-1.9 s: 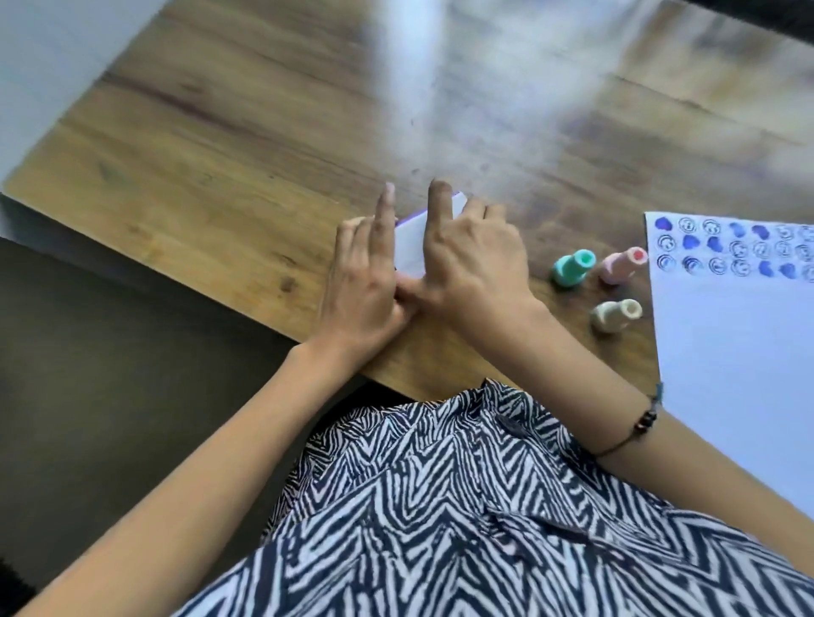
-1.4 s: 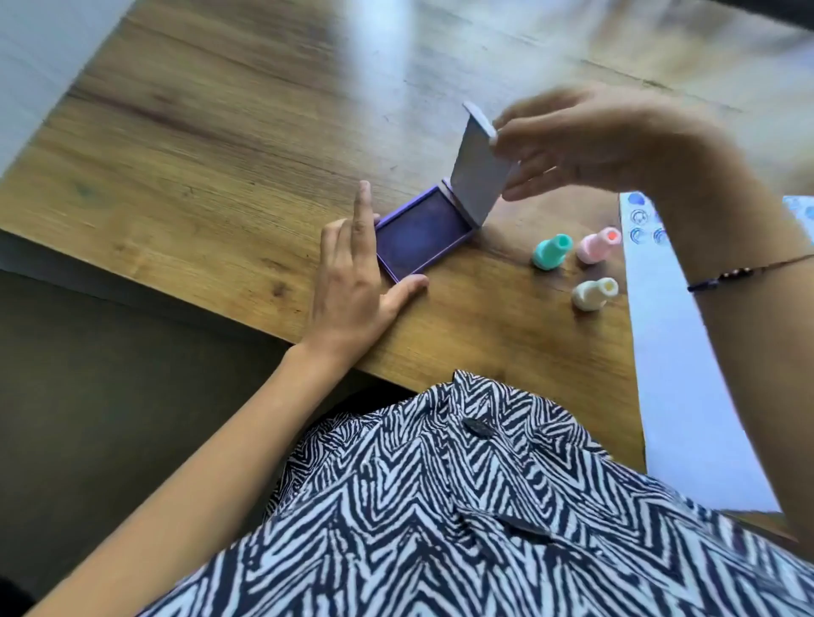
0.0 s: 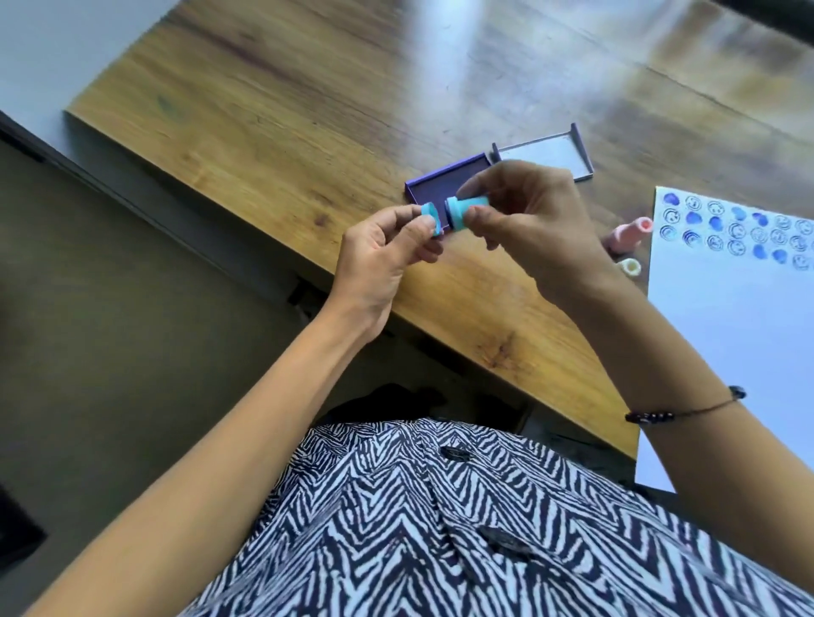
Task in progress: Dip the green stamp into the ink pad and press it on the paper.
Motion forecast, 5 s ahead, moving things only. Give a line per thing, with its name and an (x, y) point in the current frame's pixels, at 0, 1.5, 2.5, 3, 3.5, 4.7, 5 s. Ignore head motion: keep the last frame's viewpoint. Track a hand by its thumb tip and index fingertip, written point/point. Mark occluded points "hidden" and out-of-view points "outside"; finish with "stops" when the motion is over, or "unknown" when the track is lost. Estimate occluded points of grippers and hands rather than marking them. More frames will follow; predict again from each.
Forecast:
green stamp: (467, 210) (456, 189) outside (691, 250) (681, 242) (753, 229) (760, 258)
green stamp cap: (431, 220) (421, 207) (748, 327) (695, 334) stops
left hand: (431, 220)/(437, 212) (426, 214)/(418, 203) (765, 339)/(754, 310) (715, 337)/(696, 316) (714, 329)/(688, 310) (709, 335)/(686, 309) (709, 338)/(690, 309)
right hand: (464, 215)/(460, 202) (461, 183)/(446, 178) outside (692, 253)/(690, 238) (689, 242)/(681, 229) (742, 229)/(740, 214) (748, 257)/(753, 239)

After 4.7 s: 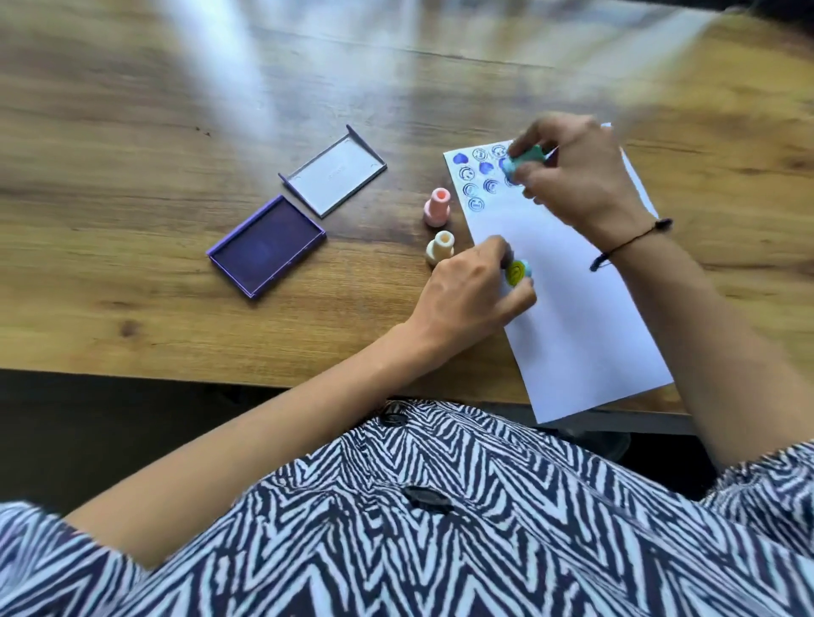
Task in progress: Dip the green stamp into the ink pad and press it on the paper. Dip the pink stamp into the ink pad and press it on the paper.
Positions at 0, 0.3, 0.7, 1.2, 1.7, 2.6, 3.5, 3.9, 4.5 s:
green stamp: (523, 162) (538, 185) (554, 194) (542, 208) (451, 160) (427, 135) stops
pink stamp: (438, 207) (438, 207) (438, 207) (438, 207) (438, 207) (438, 207) (316, 190) (254, 203) (250, 251)
green stamp cap: (518, 272) (520, 271) (516, 233) (518, 208) (440, 166) (425, 148) stops
pink stamp cap: (436, 219) (436, 219) (436, 219) (436, 219) (436, 219) (436, 219) (305, 197) (208, 239) (208, 262)
left hand: (529, 269)/(506, 253) (531, 271)/(509, 252) (524, 237)/(504, 220) (518, 219)/(511, 204) (426, 176)/(419, 162) (412, 192)/(408, 160) (314, 190)/(314, 195) (198, 227)/(202, 228) (207, 257)/(205, 250)
right hand: (514, 166)/(507, 154) (528, 188)/(523, 172) (550, 196)/(547, 181) (536, 207)/(535, 191) (447, 147)/(450, 156) (431, 117)/(441, 92) (322, 182)/(323, 183) (251, 192)/(242, 194) (253, 228)/(243, 232)

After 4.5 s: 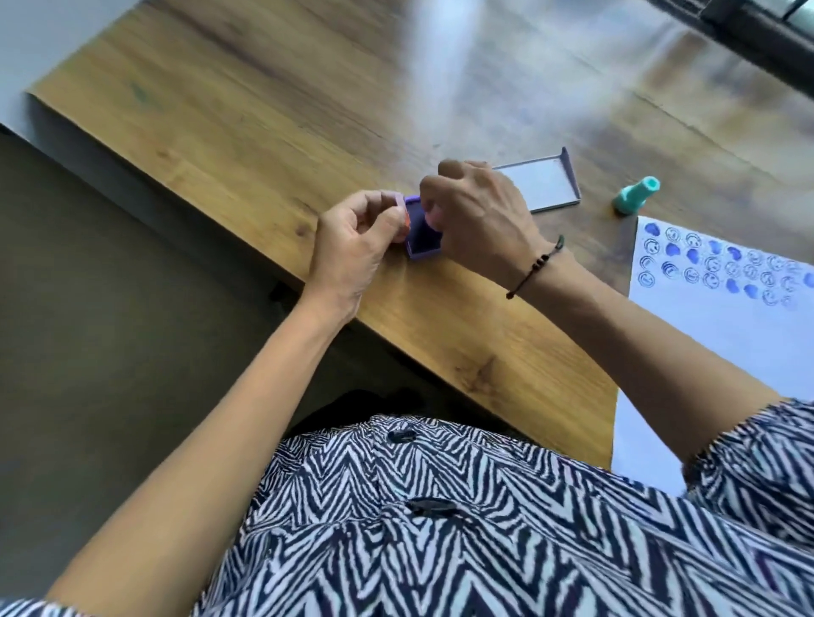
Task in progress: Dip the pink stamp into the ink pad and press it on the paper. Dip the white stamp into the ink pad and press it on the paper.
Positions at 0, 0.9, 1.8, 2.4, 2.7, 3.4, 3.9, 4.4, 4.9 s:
pink stamp: (434, 219) (675, 194) (681, 286) (661, 281) (667, 284) (749, 339) (754, 341) (647, 212) (622, 214)
pink stamp cap: (402, 211) (516, 233) (668, 366) (660, 368) (664, 369) (670, 338) (717, 323) (625, 217) (609, 224)
left hand: (402, 207)/(408, 201) (516, 235)/(529, 231) (681, 368)/(673, 351) (678, 366)/(670, 347) (683, 370)/(673, 353) (685, 346)/(676, 332) (729, 326)/(725, 319) (600, 244)/(603, 222) (570, 248)/(575, 228)
right hand: (448, 201)/(435, 199) (659, 184)/(674, 173) (685, 281)/(683, 274) (690, 273)/(679, 266) (691, 275)/(677, 268) (740, 325)/(756, 327) (737, 320)/(756, 327) (641, 210)/(654, 193) (584, 282)/(626, 288)

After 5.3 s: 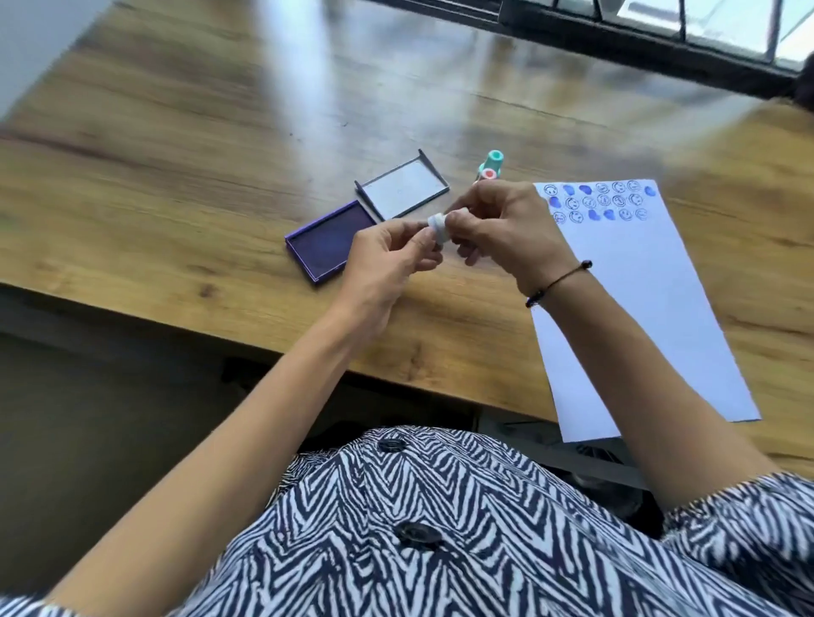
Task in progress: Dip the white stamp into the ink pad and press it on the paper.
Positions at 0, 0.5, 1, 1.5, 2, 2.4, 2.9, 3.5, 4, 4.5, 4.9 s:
white stamp: (446, 225) (323, 211) (331, 208) (332, 234) (332, 240) (353, 220) (595, 220) (564, 237) (563, 235) (619, 215) (619, 216)
white stamp cap: (435, 229) (308, 219) (317, 215) (279, 240) (286, 241) (317, 223) (572, 261) (561, 272) (561, 270) (564, 274) (558, 237)
left hand: (433, 231)/(442, 231) (295, 226)/(300, 230) (322, 215)/(326, 215) (285, 239)/(287, 242) (292, 244)/(293, 237) (320, 224)/(327, 223) (574, 267)/(567, 255) (568, 274)/(557, 256) (570, 272)/(558, 256) (570, 278)/(560, 257) (555, 251)/(558, 236)
right hand: (451, 218)/(446, 218) (329, 201)/(315, 202) (336, 198)/(328, 200) (334, 214)/(322, 217) (334, 226)/(321, 231) (357, 211)/(343, 214) (586, 220)/(586, 214) (572, 221)/(568, 214) (580, 217)/(571, 210) (612, 222)/(618, 208) (603, 218)/(622, 206)

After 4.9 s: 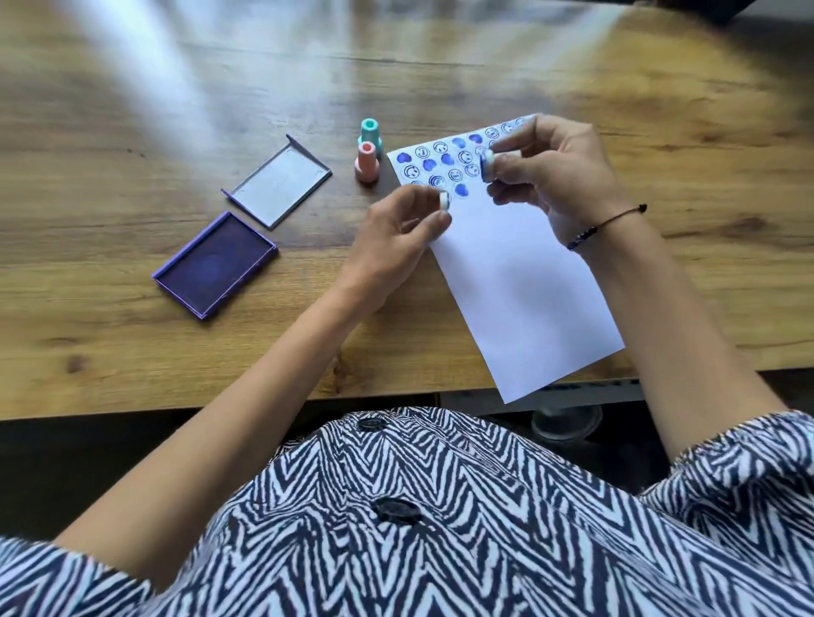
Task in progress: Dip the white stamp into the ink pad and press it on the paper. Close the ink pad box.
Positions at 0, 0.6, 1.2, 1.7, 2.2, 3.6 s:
white ink pad lid: (279, 183) (279, 183) (295, 170) (244, 166) (187, 251) (192, 267)
white stamp: (499, 164) (432, 189) (375, 197) (368, 203) (359, 211) (359, 211)
white stamp cap: (444, 201) (415, 191) hidden hidden (357, 221) (357, 221)
left hand: (448, 216)/(447, 198) (421, 201)/(418, 202) (302, 187)/(269, 146) (271, 178)/(218, 119) (174, 250)/(105, 198) (121, 242)/(108, 212)
right hand: (485, 169)/(498, 153) (415, 188)/(427, 182) (370, 196)/(375, 158) (290, 131)/(294, 182) (181, 278)/(227, 258) (178, 319)/(224, 257)

